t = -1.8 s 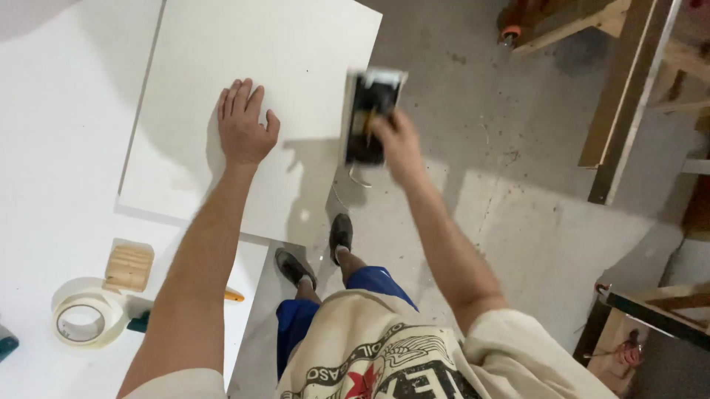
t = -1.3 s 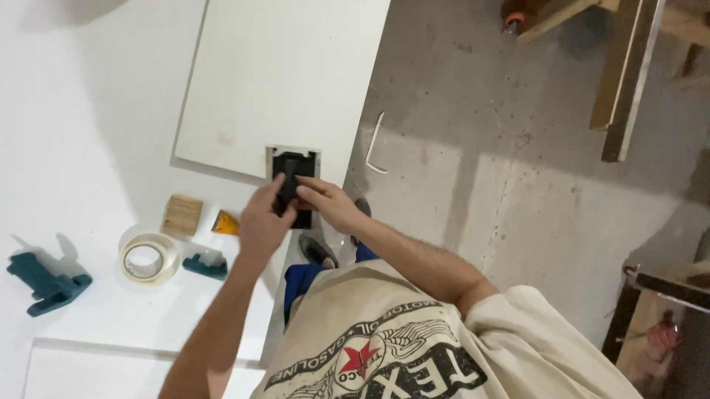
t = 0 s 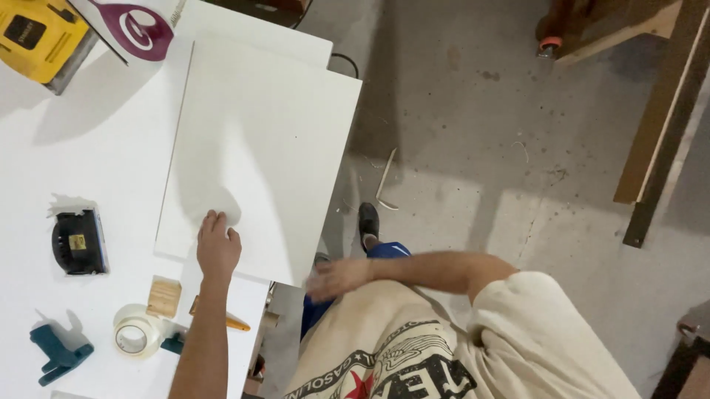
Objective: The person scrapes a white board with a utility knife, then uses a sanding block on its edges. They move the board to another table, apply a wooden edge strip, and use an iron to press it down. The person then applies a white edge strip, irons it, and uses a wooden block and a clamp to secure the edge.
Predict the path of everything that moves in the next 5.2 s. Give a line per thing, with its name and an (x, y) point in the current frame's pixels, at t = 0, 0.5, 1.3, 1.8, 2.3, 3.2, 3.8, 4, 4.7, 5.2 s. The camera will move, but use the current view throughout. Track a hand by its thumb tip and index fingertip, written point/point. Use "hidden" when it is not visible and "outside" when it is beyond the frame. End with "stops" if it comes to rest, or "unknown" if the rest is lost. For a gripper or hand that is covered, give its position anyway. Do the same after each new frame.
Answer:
white board with one stained face: (257, 166) (252, 160) (137, 229) (241, 125) (290, 156) (266, 165) stops
yellow-orange blade scraper: (227, 319) (227, 319) (227, 319) (227, 319) (227, 319) (227, 319) (232, 278) (287, 218) (304, 151) (301, 153)
left hand: (230, 231)/(222, 216) (235, 257)/(233, 238) (202, 260)/(210, 244) (171, 176)/(176, 170) (207, 120)/(207, 124) (217, 264)/(214, 257) (182, 312)/(181, 304) (254, 267)/(238, 242) (270, 260)/(246, 226) (267, 262)/(245, 226)
right hand: (342, 297)/(312, 301) (324, 183)/(307, 182) (115, 211)/(98, 204) (342, 138)/(357, 107) (339, 182)/(351, 178) (323, 200)/(328, 198) (235, 295)/(237, 271) (290, 228)/(289, 211) (307, 157)/(310, 149) (303, 159)/(311, 155)

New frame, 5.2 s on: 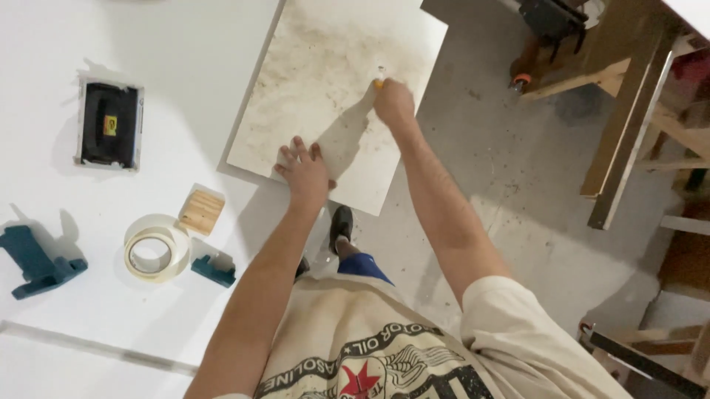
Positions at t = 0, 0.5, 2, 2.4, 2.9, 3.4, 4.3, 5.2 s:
yellow-orange blade scraper: (379, 86) (377, 83) outside (380, 110) (353, 57) (312, 6) (317, 107) (357, 167)
right hand: (382, 91)/(385, 92) (377, 92)/(379, 93) outside (373, 110)/(371, 106) (355, 54)/(353, 41) outside (303, 109)/(306, 106) (350, 170)/(355, 161)

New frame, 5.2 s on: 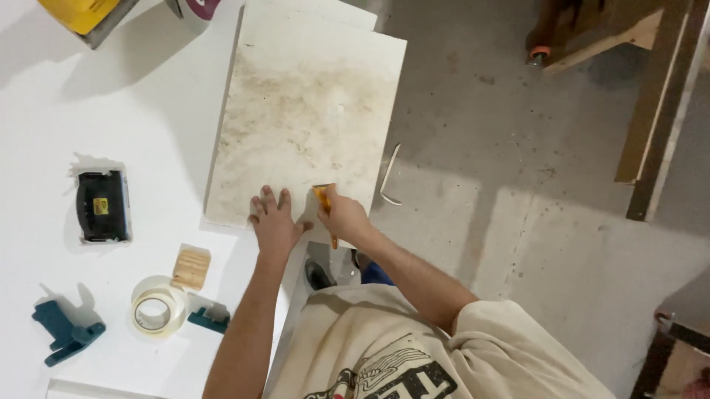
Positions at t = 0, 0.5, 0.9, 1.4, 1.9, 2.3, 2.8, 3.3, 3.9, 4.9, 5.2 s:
yellow-orange blade scraper: (326, 206) (397, 199) (287, 279) (267, 268) (267, 268) (267, 268) (267, 268) (267, 268) (267, 268) (256, 261) (292, 279)
small teal edge trimmer: (207, 320) (207, 320) (207, 320) (212, 322) (373, 273) (370, 259) (376, 226) (402, 107) (453, 34) (212, 338) (212, 338)
left hand: (309, 226)/(284, 192) (308, 223)/(283, 192) (265, 295)/(262, 308) (210, 351)/(212, 347) (313, 213)/(301, 188) (322, 180)/(297, 162) (325, 179)/(311, 120) (320, 179)/(311, 125) (318, 180)/(309, 126) (281, 332)/(268, 315) (267, 269)/(256, 254)
right hand: (320, 211)/(326, 198) (394, 208)/(404, 191) (295, 289)/(295, 277) (216, 325)/(211, 298) (372, 268)/(378, 244) (369, 251)/(372, 235) (374, 217)/(377, 206) (399, 102)/(405, 91) (449, 29)/(468, 13) (257, 271)/(265, 248) (286, 284)/(300, 269)

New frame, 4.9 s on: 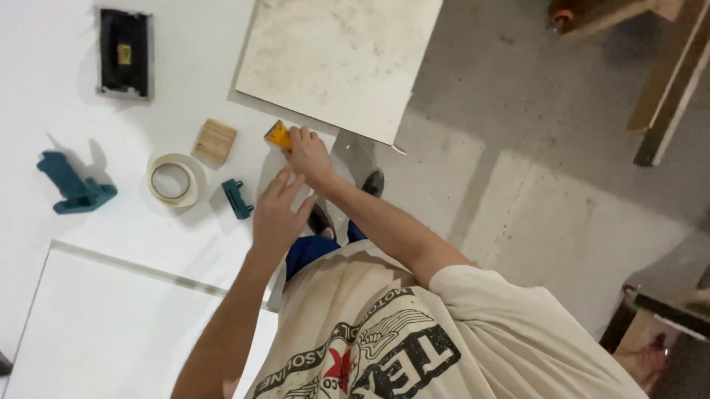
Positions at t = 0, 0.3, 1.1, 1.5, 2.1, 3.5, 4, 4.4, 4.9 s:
yellow-orange blade scraper: (284, 140) (324, 156) (381, 162) (391, 133) (410, 87) outside outside (485, 66) (456, 133)
left hand: (315, 195)/(304, 174) (303, 134)/(293, 116) (330, 90)/(317, 41) (331, 89)/(317, 39) (329, 89)/(316, 42) (329, 91)/(314, 48) (327, 92)/(314, 49) (419, 61)/(407, 40) (434, 153)/(431, 154)
right hand: (282, 155)/(292, 132) (315, 163)/(328, 155) (383, 158)/(376, 164) (393, 129)/(387, 134) (412, 83)/(404, 89) outside outside (489, 71)/(478, 66) (456, 148)/(455, 136)

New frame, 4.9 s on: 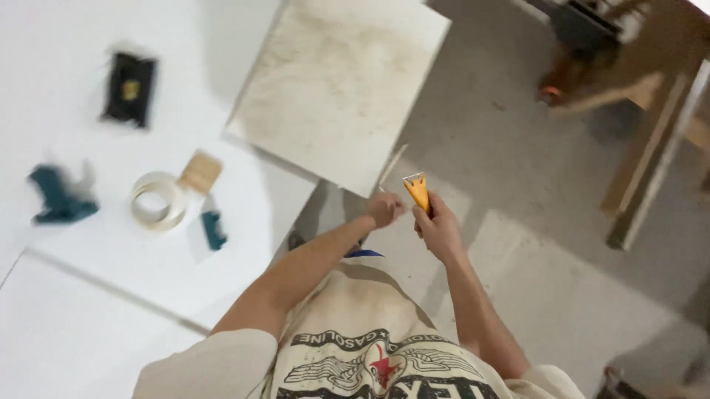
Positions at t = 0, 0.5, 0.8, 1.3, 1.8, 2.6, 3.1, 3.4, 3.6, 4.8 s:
black hand sanding block: (131, 90) (131, 90) (135, 84) (349, 113) (378, 196) (388, 160) (392, 150) (374, 187) (405, 111) (421, 91)
yellow-orange blade scraper: (419, 195) (356, 197) (322, 199) (271, 200) stops
left hand: (407, 207)/(404, 208) (278, 275)/(277, 275) (277, 277)/(276, 289) (309, 224)/(307, 224) (355, 78)/(347, 60) (358, 77)/(349, 56) (354, 80)/(348, 59) (354, 80)/(348, 59) (353, 80)/(348, 59) (360, 81)/(353, 54)
right hand: (417, 209)/(419, 198) (203, 167)/(210, 150) (105, 90)/(113, 67) (365, 112)/(360, 102) (393, 189)/(394, 183) (402, 155)/(402, 153) (404, 145)/(407, 142) (387, 181)/(392, 174) (417, 107)/(416, 106) (439, 80)/(437, 83)

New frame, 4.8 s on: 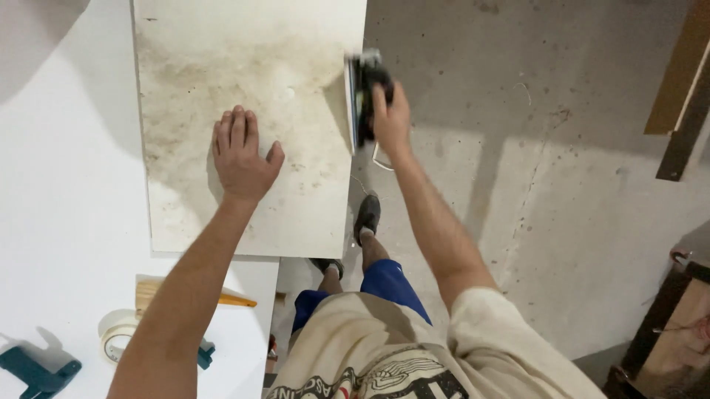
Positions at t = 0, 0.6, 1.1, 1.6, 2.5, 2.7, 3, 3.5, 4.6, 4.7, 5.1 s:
black hand sanding block: (365, 100) (364, 46) (356, 134) (351, 242) (350, 183) (370, 47) (345, 216) (355, 78) (355, 79) (383, 48) (357, 201)
left hand: (275, 141)/(252, 112) (276, 142)/(254, 114) (273, 143)/(253, 115) (270, 140)/(251, 114) (272, 139)/(254, 112) (273, 145)/(254, 117) (270, 144)/(253, 114) (271, 144)/(256, 116) (270, 147)/(256, 119) (269, 147)/(255, 119) (261, 148)/(241, 121)
right hand: (380, 87)/(380, 84) (375, 38)/(384, 16) (368, 127)/(371, 117) (361, 228)/(365, 217) (359, 180)/(368, 167) (373, 23)/(378, 25) (351, 206)/(357, 189) (362, 77)/(371, 66) (361, 101)/(366, 89) (367, 86)/(373, 70) (370, 207)/(370, 194)

